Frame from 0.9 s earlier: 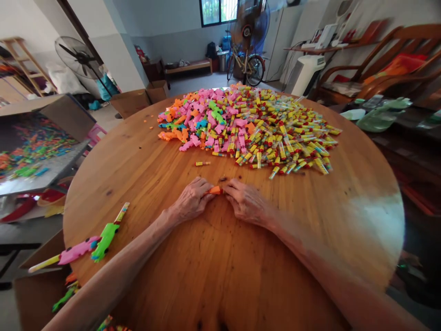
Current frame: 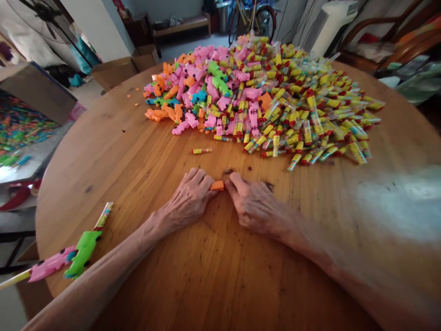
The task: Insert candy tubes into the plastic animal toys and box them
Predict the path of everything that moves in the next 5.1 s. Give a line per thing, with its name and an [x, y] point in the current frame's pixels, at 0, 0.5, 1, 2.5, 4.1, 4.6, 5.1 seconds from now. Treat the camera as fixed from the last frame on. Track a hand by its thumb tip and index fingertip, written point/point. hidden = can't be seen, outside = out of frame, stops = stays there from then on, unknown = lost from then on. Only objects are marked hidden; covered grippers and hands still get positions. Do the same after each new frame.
orange animal toy: [216, 186] [159, 203] [120, 243] stops
yellow candy tube: [193, 192] [175, 194] hidden [106, 216] hidden hidden hidden
pink animal toy: [184, 125] [184, 125] [178, 125] [201, 183] [127, 215] [71, 239] [71, 239]
yellow candy tube: [201, 151] [197, 150] hidden [214, 180] [148, 204] [127, 208] [104, 213]
pink animal toy: hidden hidden hidden [186, 138] [179, 136] [200, 163] [204, 170]
yellow candy tube: hidden hidden hidden hidden hidden [218, 135] [230, 167]
left hand: [216, 189]/[213, 192] [156, 213]/[155, 214] [177, 135]/[175, 131] [204, 184]/[201, 187] [122, 221]/[128, 219] [150, 193]/[152, 180] [203, 174]/[201, 171]
right hand: [240, 201]/[229, 191] [208, 161]/[204, 158] unknown

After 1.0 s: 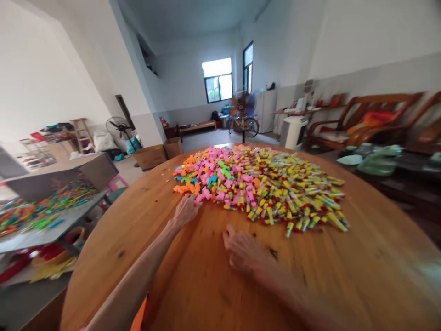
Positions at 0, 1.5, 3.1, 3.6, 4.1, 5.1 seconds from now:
pink animal toy: [201, 197] [219, 246] [155, 277] [105, 302] stops
yellow candy tube: hidden [228, 244] [173, 267] [156, 270] [137, 274] [137, 274]
pink animal toy: hidden [208, 208] [202, 206] [216, 227] [220, 235] [225, 245]
yellow candy tube: hidden hidden hidden [229, 206] [241, 233] [236, 243]
left hand: [199, 204]/[198, 200] [221, 246]/[218, 250] [152, 283]/[154, 283] [180, 253]/[182, 241] [220, 238]/[217, 234] [226, 247]/[223, 248]

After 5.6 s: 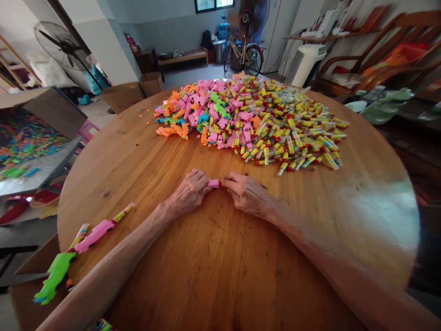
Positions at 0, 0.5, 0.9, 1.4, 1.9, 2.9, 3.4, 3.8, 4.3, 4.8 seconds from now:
pink animal toy: [213, 184] [213, 184] [212, 184] [189, 196] [149, 213] stops
yellow candy tube: hidden hidden hidden [206, 191] [185, 196] [138, 205] stops
yellow candy tube: hidden hidden hidden hidden hidden [241, 184] [237, 186] [233, 187] [229, 189] [226, 189]
left hand: [213, 186]/[209, 190] [213, 184]/[209, 189] [211, 185]/[208, 186] [187, 198]/[184, 203] [200, 164]/[196, 153] [221, 187]/[227, 185] [218, 191]/[218, 190] stops
right hand: [232, 189]/[221, 187] [231, 193]/[223, 190] [231, 195]/[223, 191] [245, 171]/[245, 173] [265, 171]/[260, 161] [251, 190]/[247, 190] unknown

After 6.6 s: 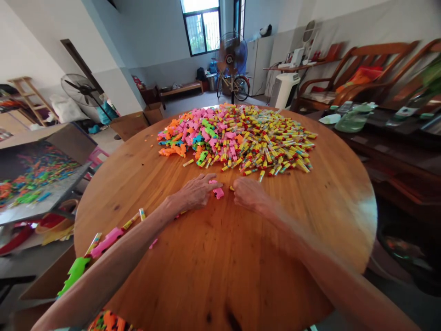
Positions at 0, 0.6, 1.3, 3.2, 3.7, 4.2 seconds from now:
pink animal toy: [218, 191] [214, 197] [215, 197] [160, 237] stops
yellow candy tube: hidden [227, 197] [222, 196] [181, 232] stops
green animal toy: [202, 159] [202, 159] [202, 159] hidden [201, 180] [206, 193]
left hand: [208, 193]/[222, 187] [213, 199]/[210, 197] [217, 197]/[212, 201] [202, 159]/[197, 163] [199, 181]/[198, 177] [211, 194]/[210, 197]

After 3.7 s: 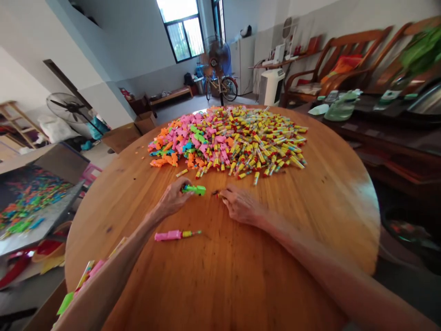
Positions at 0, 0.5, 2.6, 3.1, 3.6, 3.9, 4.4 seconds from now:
green animal toy: [195, 189] [201, 204] [175, 228] [164, 235] [153, 243] stops
yellow candy tube: [217, 193] [215, 199] [187, 221] [167, 232] stops
orange animal toy: hidden hidden hidden hidden [190, 175] [198, 214] [196, 222]
yellow candy tube: hidden hidden [239, 174] [236, 173] [232, 184] [231, 195] [217, 208]
left hand: [193, 191]/[192, 186] [206, 204]/[206, 206] [178, 218]/[177, 214] [191, 161]/[187, 163] [193, 182]/[186, 184] [202, 204]/[192, 204] [206, 211]/[206, 212]
right hand: [227, 200]/[221, 198] [222, 204]/[214, 200] [248, 187]/[241, 186] [247, 186]/[238, 181] [240, 197]/[235, 195] [239, 203]/[235, 202] [223, 209]/[218, 210]

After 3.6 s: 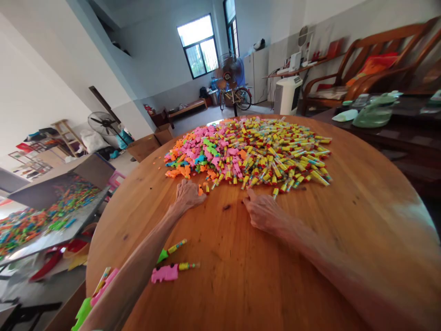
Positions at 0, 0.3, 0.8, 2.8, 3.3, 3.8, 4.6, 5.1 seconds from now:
pink animal toy: [165, 273] [165, 273] [165, 273] [165, 273] [131, 293] hidden hidden hidden
orange animal toy: [201, 191] [209, 224] [213, 227] [131, 277] [94, 284] stops
yellow candy tube: [245, 200] [243, 210] [230, 222] [156, 271] [117, 256] stops
yellow candy tube: [193, 184] [193, 184] [193, 184] [193, 184] [146, 218] [181, 224] [197, 228] [205, 230]
bunch of colorful animal toys: hidden hidden hidden hidden hidden hidden [180, 165] [184, 178]
left hand: [204, 194]/[198, 196] [212, 219]/[203, 219] [217, 227]/[216, 228] [125, 280]/[135, 275] [149, 218]/[146, 224] [176, 229]/[179, 232] [174, 147]/[169, 147] [188, 165]/[184, 161]
right hand: [254, 214]/[248, 211] [252, 221]/[248, 220] [234, 227]/[230, 227] [210, 268]/[206, 249] [141, 312]/[140, 275] unknown

